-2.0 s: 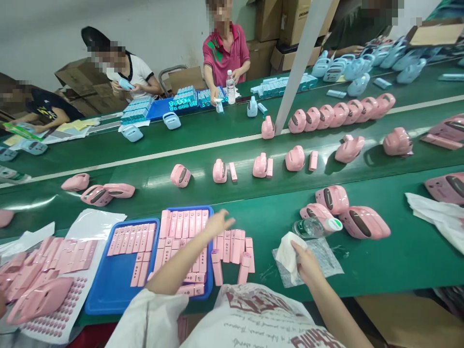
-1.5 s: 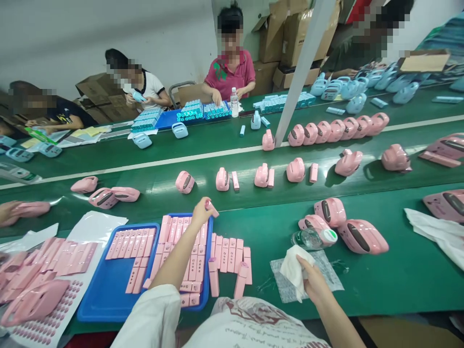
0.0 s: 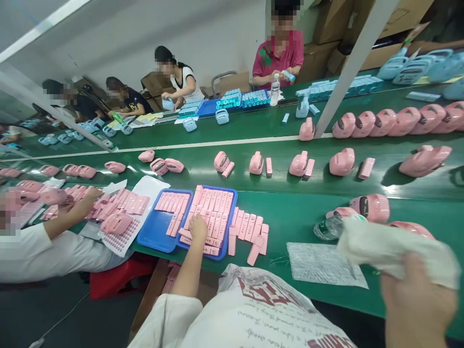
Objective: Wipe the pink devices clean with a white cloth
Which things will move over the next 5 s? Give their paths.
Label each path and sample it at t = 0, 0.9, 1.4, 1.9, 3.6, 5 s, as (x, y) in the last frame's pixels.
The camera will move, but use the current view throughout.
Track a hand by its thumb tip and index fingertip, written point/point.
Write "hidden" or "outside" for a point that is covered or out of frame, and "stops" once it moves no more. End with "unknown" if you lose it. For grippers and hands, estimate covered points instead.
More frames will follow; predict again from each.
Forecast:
white cloth: (392, 249) (392, 218) (453, 243) hidden hidden hidden
clear plastic bottle: (330, 227) (340, 227) outside hidden (302, 253) (302, 253)
pink toy microphone: hidden (231, 228) (239, 243) (242, 239) (272, 242) (256, 230)
left hand: (202, 222)/(200, 216) (231, 222)/(236, 219) (234, 232)/(253, 229) (238, 226)/(257, 221) (257, 212)/(292, 243) (248, 209)/(269, 223)
right hand: (396, 249)/(407, 239) (379, 214)/(381, 210) (450, 240)/(432, 243) unknown

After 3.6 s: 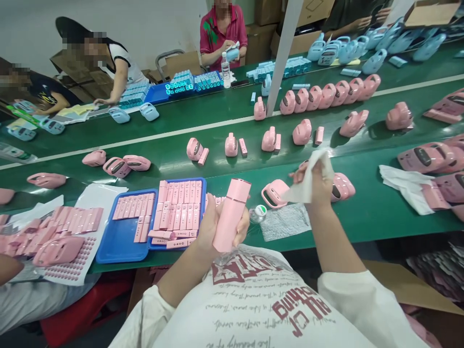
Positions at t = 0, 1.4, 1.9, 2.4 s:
pink toy microphone: (231, 215) (218, 209) (238, 213) (231, 215)
pink speaker with handle: (276, 193) hidden (303, 196) (303, 196)
left hand: (214, 190)/(249, 210) (207, 190)/(230, 199) (234, 195)/(248, 204) (222, 194)/(236, 209)

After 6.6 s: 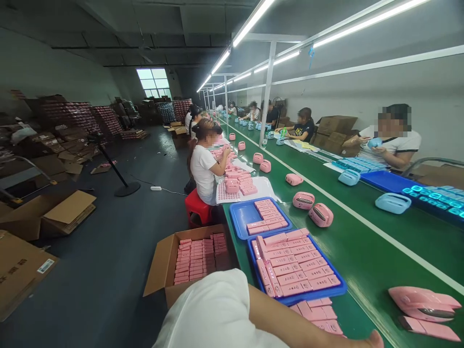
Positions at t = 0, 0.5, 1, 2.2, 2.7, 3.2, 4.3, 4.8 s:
pink toy microphone: hidden hidden outside hidden (363, 327) (380, 328) (370, 325) (370, 325)
pink speaker with handle: (321, 215) (321, 215) (321, 215) (321, 215) (321, 215) (321, 215) (324, 221) (329, 243)

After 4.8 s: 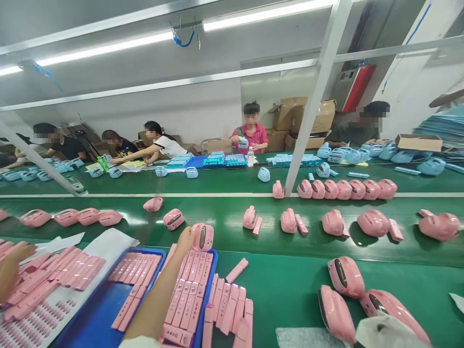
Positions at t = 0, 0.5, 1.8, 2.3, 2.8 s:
white cloth: hidden (356, 310) (262, 320) (274, 306) (286, 293)
clear plastic bottle: hidden (319, 345) (306, 336) stops
pink speaker with handle: (202, 237) (207, 280) (248, 278) (265, 295) (272, 313)
left hand: (198, 227)/(196, 235) (208, 276)/(209, 268) (258, 287)/(250, 264) (252, 276)/(246, 258) (242, 300)/(255, 300)

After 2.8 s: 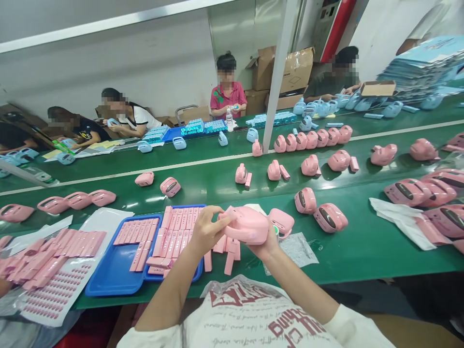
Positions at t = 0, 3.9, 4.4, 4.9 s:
white cloth: (255, 210) hidden (308, 191) (263, 188)
pink toy microphone: hidden (170, 210) (223, 205) (231, 211)
pink speaker with handle: (246, 225) (213, 175) stops
left hand: (223, 220)/(233, 218) (184, 206)/(180, 203) (218, 193)/(228, 204) unknown

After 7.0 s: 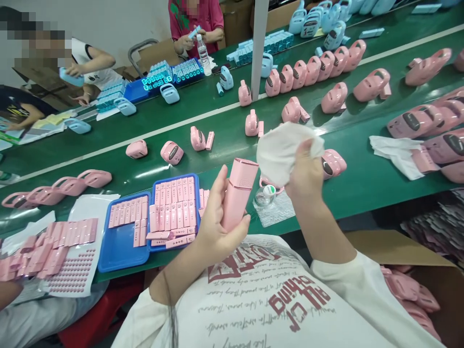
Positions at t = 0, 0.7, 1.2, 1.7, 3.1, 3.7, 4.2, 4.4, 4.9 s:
white cloth: (284, 151) (261, 181) (304, 168) (281, 175) (288, 170) (265, 196) (263, 189) (262, 186) (261, 180)
clear plastic bottle: (265, 196) (265, 196) (265, 196) (265, 196) (265, 196) (265, 196) (261, 194) (258, 193) (253, 191)
pink toy microphone: (239, 194) (238, 195) (237, 197) (239, 196) (220, 180) (222, 177) (222, 177) (222, 177) hidden
pink speaker with handle: (172, 152) (172, 152) (172, 152) (172, 152) (172, 152) (172, 152) (185, 150) (185, 155) (183, 165)
left hand: (251, 214)/(224, 165) (255, 224)/(229, 167) (240, 218)/(239, 181) (244, 216)/(231, 180) (220, 182)/(216, 172) (202, 159)/(196, 152) (184, 150)/(183, 153) (181, 152)/(182, 155) (178, 167)/(182, 166)
right hand: (300, 146)/(271, 135) (251, 206)/(229, 190) (308, 156)/(292, 142) (248, 198)/(239, 187) (289, 168)/(284, 167) (270, 197)/(260, 192) unknown

